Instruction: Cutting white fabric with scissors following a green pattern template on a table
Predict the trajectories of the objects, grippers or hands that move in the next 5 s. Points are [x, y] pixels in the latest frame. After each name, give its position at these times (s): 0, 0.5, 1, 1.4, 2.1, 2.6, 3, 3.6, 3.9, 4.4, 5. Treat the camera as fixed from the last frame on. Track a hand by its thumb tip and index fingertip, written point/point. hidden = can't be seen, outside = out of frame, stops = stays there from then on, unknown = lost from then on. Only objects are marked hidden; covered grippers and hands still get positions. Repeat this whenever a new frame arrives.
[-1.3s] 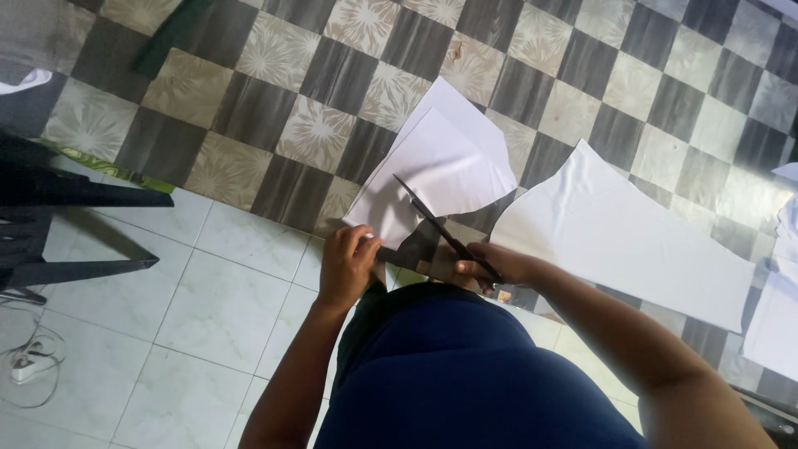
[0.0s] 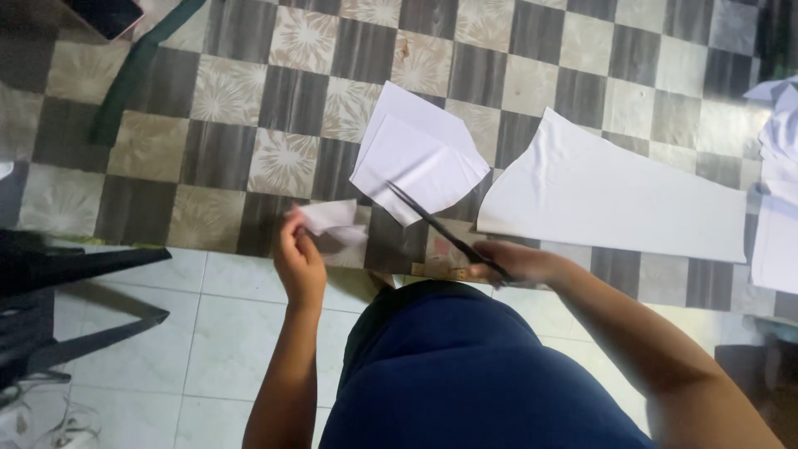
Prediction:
black scissors: [454, 238] [490, 272] [476, 234] [468, 229] [442, 209] [423, 186] [416, 180] [485, 168] [549, 206] [719, 245] outside
small white fabric remnant: [419, 152] [420, 149] [418, 146] [414, 144] [409, 146] [412, 149] [410, 149] [423, 147] [442, 148] [515, 81] outside
triangular white fabric scrap: [332, 220] [315, 197] [315, 197] [315, 197] [315, 197] [315, 197] [315, 197] [315, 180] hidden hidden hidden
left hand: [312, 231]/[310, 218] [406, 213]/[403, 206] [406, 208]/[403, 205] [403, 208]/[402, 204] [402, 210]/[402, 207] [405, 217]/[406, 215] [409, 222]/[407, 217] [371, 197]/[338, 168] [443, 180]/[426, 126] [533, 88]/[543, 69] outside
right hand: [460, 272]/[474, 274] [493, 301]/[510, 318] [468, 262]/[483, 268] [461, 251]/[472, 260] [443, 240]/[461, 246] [419, 213]/[436, 222] [413, 206]/[436, 215] [478, 210]/[489, 215] [537, 242]/[545, 249] [704, 274]/[702, 282] outside

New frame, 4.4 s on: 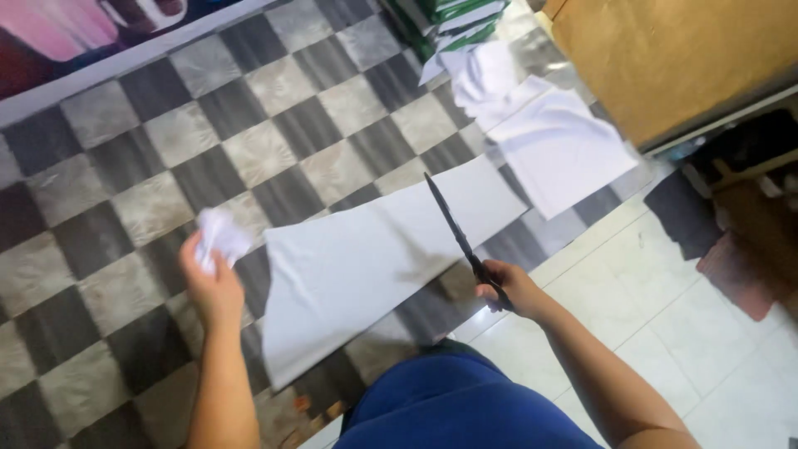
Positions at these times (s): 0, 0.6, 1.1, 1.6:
black scissors: [468, 249] [585, 196] [509, 148] [499, 136]
small white fabric remnant: [221, 237] [469, 49] [451, 62] [451, 62]
left hand: [221, 247]/[209, 234] [505, 51]/[508, 18] [296, 231]/[283, 209] [293, 346]/[269, 333]
right hand: [469, 289]/[483, 287] [582, 228]/[589, 232] [527, 178]/[532, 166] [519, 168]/[522, 149]

